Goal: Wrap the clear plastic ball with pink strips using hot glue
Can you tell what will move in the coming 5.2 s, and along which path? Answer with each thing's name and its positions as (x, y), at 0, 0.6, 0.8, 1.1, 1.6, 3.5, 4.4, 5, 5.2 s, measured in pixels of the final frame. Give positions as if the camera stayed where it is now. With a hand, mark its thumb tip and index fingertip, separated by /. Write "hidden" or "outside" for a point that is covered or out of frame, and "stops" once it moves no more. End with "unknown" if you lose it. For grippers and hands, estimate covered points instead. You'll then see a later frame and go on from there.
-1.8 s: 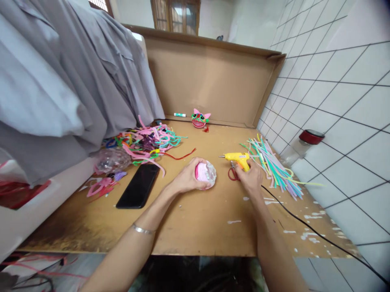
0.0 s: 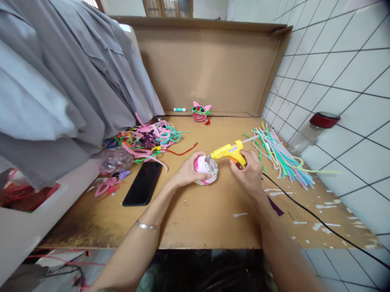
yellow hot glue gun: (230, 151) (230, 151) (230, 151) (231, 151) (231, 151) (247, 149) (248, 161) stops
right hand: (233, 160)/(236, 154) (233, 160)/(237, 154) (234, 160)/(236, 155) (235, 160)/(237, 154) (235, 160)/(237, 155) (244, 156)/(247, 158) (207, 161)/(213, 167) (213, 162)/(214, 164) (214, 165)/(212, 166)

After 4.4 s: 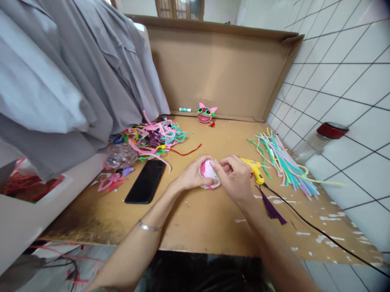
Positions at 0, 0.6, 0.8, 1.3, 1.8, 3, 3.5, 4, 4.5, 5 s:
left hand: (215, 182)/(214, 163) (214, 182)/(213, 162) (214, 182)/(213, 162) (215, 182)/(214, 162) (215, 182)/(214, 162) (211, 169)/(213, 162) stops
right hand: (213, 164)/(219, 171) (219, 166)/(219, 168) (219, 169)/(217, 170) (218, 173)/(215, 172) (218, 174)/(214, 174) stops

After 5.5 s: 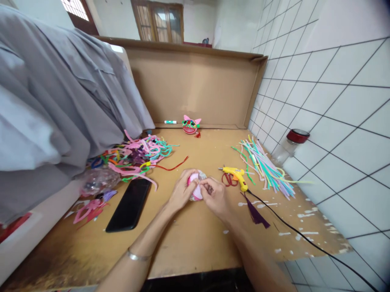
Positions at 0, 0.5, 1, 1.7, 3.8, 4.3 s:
right hand: (202, 187)/(199, 190) (203, 186)/(198, 187) (206, 184)/(201, 181) (203, 186)/(199, 172) unknown

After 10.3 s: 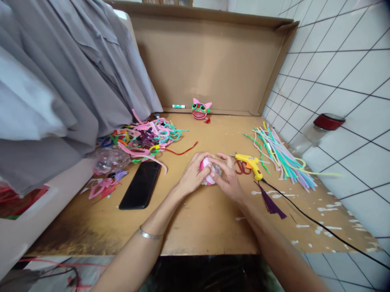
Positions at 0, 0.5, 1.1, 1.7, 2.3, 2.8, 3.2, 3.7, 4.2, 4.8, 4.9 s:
left hand: (209, 166)/(212, 158) (209, 166)/(212, 158) (206, 164)/(209, 157) (207, 168)/(212, 162) (208, 167)/(212, 162) (209, 168)/(213, 162) (209, 167)/(213, 162) (209, 166)/(213, 161) (211, 165)/(214, 161) (213, 184)/(212, 156) (213, 184)/(213, 158)
right hand: (210, 172)/(208, 162) (210, 174)/(209, 163) (210, 174)/(210, 159) (207, 180)/(209, 162) (212, 173)/(207, 163) stops

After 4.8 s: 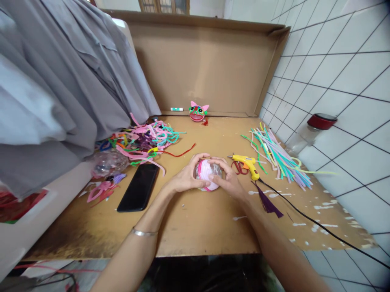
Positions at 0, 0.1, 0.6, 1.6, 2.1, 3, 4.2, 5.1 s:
yellow hot glue gun: (247, 162) (247, 162) (247, 162) (247, 162) (245, 160) (239, 149) (231, 152) (230, 151)
left hand: (210, 184)/(209, 157) (210, 184)/(210, 158) (212, 184)/(212, 165) (211, 184)/(210, 162) (209, 179)/(206, 159) stops
right hand: (209, 176)/(208, 164) (209, 176)/(208, 163) (209, 175)/(210, 160) (213, 169)/(212, 159) (239, 160)/(252, 162) (238, 157)/(246, 150) (232, 159)/(238, 152) (233, 159)/(238, 153)

